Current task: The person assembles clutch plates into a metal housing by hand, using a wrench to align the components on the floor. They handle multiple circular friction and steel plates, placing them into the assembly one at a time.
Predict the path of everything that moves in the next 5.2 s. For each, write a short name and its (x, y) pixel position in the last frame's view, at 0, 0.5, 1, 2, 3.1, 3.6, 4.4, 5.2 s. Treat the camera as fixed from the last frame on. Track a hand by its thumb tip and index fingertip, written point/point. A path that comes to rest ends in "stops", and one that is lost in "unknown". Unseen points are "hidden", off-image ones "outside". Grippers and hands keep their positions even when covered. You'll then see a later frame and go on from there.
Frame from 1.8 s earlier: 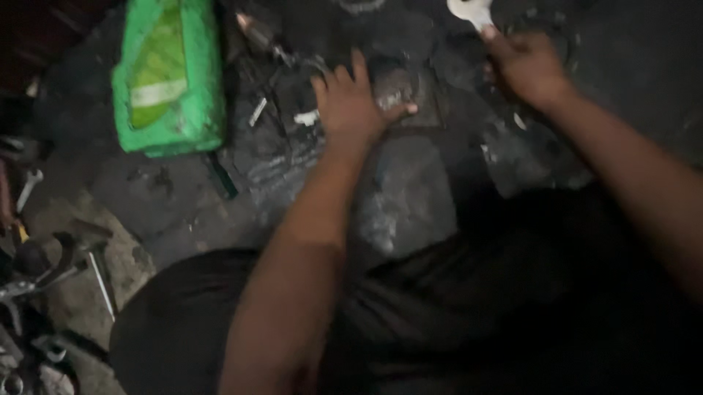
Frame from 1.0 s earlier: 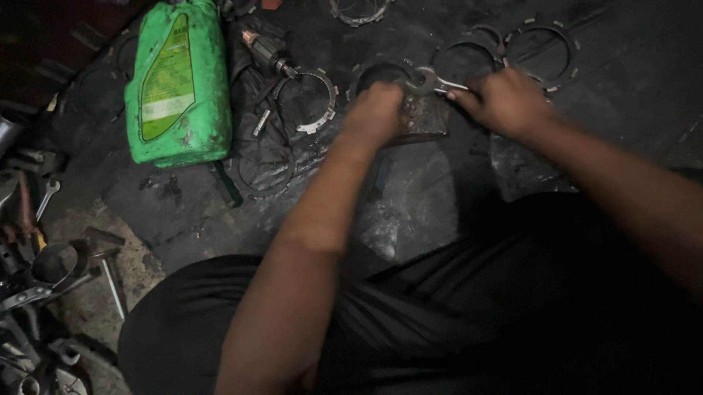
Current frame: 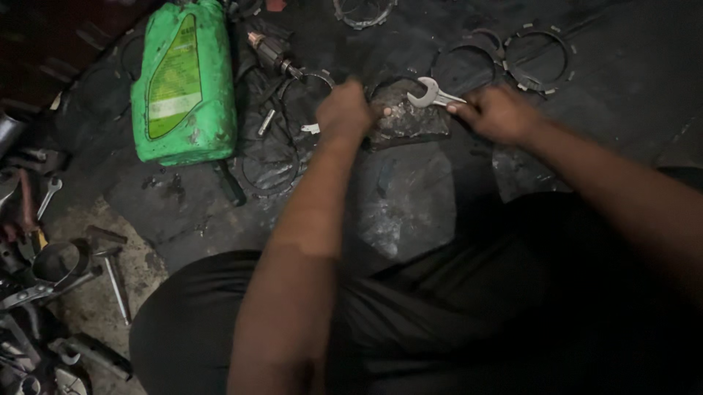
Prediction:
large silver open-ended wrench: (472, 106) (474, 84) (477, 99) (473, 87) (497, 78) (496, 86) stops
dark toothed clutch plate: (393, 108) (395, 101) (393, 100) (392, 107) (394, 109) (380, 100) (394, 96) (386, 105)
small dark scraping tool: hidden hidden hidden hidden hidden hidden (258, 89) (397, 18)
left hand: (390, 114)/(356, 93) (415, 132)/(368, 69) (420, 132)/(366, 62) (416, 131)/(354, 72) (410, 148)/(363, 72) (425, 135)/(386, 68) (422, 90)/(382, 64) (402, 141)/(375, 71)
right hand: (449, 110)/(465, 115) (458, 89)/(476, 93) (458, 104)/(474, 109) (453, 99)/(464, 106) (478, 74)/(487, 60) (278, 145)/(269, 126) (278, 103)/(262, 92) (396, 39)/(399, 32)

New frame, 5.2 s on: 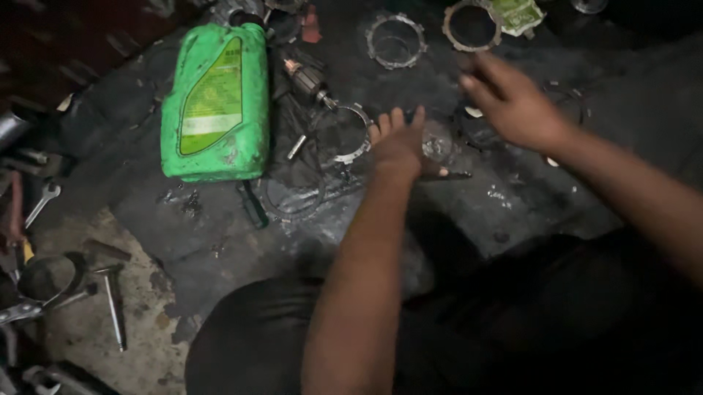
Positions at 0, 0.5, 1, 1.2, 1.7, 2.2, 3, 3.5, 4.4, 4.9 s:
small dark scraping tool: (468, 66) (480, 136) (479, 146) (480, 143) (473, 155) (477, 139) (467, 139) stops
left hand: (442, 176)/(419, 107) (450, 177)/(429, 103) (464, 166)/(411, 113) (466, 166)/(423, 101) (458, 173)/(431, 104) (459, 171)/(429, 105) (455, 169)/(429, 103) stops
right hand: (466, 85)/(466, 78) (481, 147)/(485, 138) (473, 150)/(482, 132) (472, 150)/(480, 137) (471, 163)/(476, 154) (472, 146)/(475, 134) (461, 149)/(474, 148) (458, 141)/(474, 141) stops

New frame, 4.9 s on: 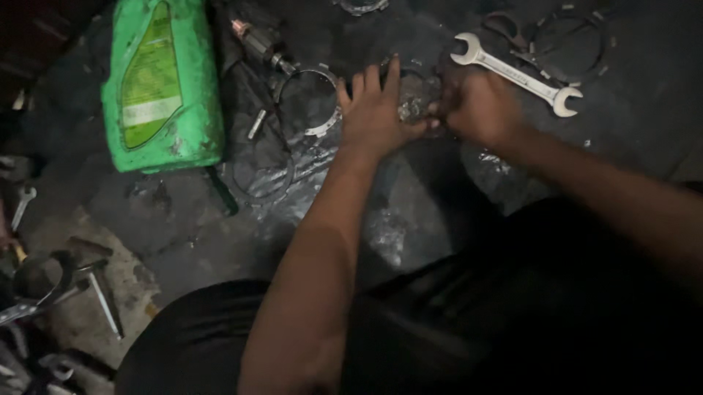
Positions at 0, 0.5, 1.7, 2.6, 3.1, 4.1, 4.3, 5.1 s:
small dark scraping tool: (442, 101) (442, 105) (440, 83) (444, 99) (447, 102) (440, 108) (437, 109) (450, 116)
left hand: (428, 133)/(391, 62) (428, 134)/(394, 59) (428, 133)/(390, 61) (432, 129)/(394, 57) (434, 133)/(397, 56) (432, 131)/(403, 51) (431, 133)/(405, 55) (430, 142)/(394, 60)
right hand: (434, 109)/(449, 103) (436, 115)/(444, 107) (432, 91)/(457, 95) (438, 107)/(454, 107) (442, 107)/(459, 105) (429, 118)/(445, 112) (423, 122)/(445, 101) (434, 119)/(450, 108)

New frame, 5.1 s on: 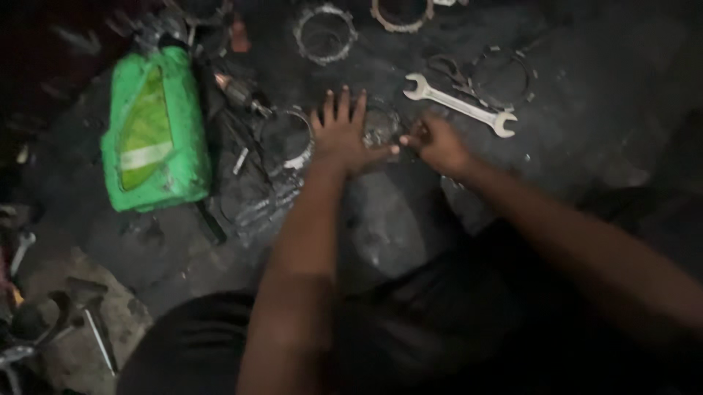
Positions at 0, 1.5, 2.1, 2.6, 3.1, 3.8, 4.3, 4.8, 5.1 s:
small dark scraping tool: (413, 132) (406, 112) (409, 118) (405, 128) (407, 122) (404, 109) (405, 109) (404, 114) (403, 125)
right hand: (399, 135)/(412, 125) (404, 125)/(415, 121) (406, 129)/(414, 125) (401, 127)/(407, 121) (401, 125)/(411, 122) (403, 124)/(407, 118) (400, 125)/(412, 121) (400, 121)/(407, 117) (399, 129)/(408, 127)

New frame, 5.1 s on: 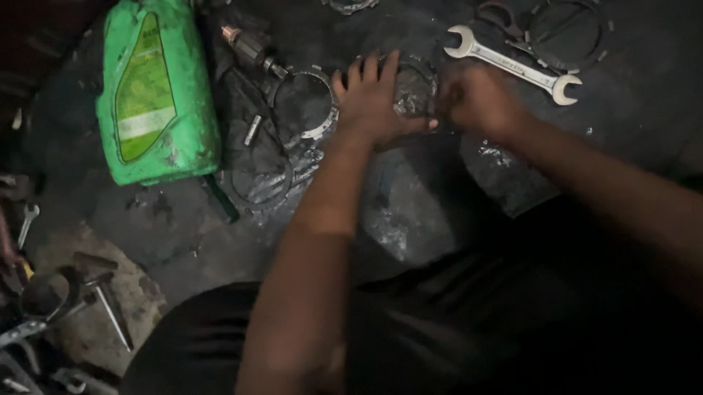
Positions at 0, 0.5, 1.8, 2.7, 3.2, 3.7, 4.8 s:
right hand: (437, 104)/(448, 102) (434, 102)/(447, 100) (440, 104)/(445, 98) (448, 114)/(447, 103) (439, 111)/(450, 107) (437, 119)/(443, 107) (438, 108)/(448, 101)

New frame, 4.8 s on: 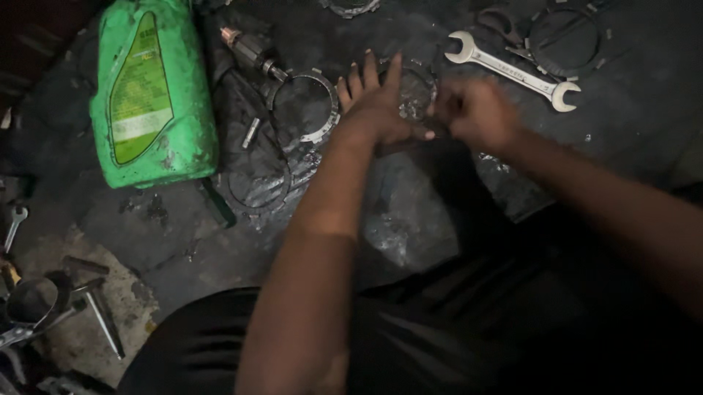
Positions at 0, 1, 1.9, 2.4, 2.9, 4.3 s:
small dark scraping tool: (442, 104) (440, 112) (452, 79) (452, 90) (456, 89) (441, 108)
left hand: (428, 141)/(395, 49) (423, 144)/(393, 54) (421, 145)/(402, 51) (422, 137)/(378, 37) (416, 149)/(390, 45) (417, 141)/(387, 49)
right hand: (434, 112)/(444, 106) (437, 114)/(441, 106) (440, 90)/(461, 90) (447, 99)/(460, 85) (441, 99)/(454, 91) (431, 113)/(449, 112)

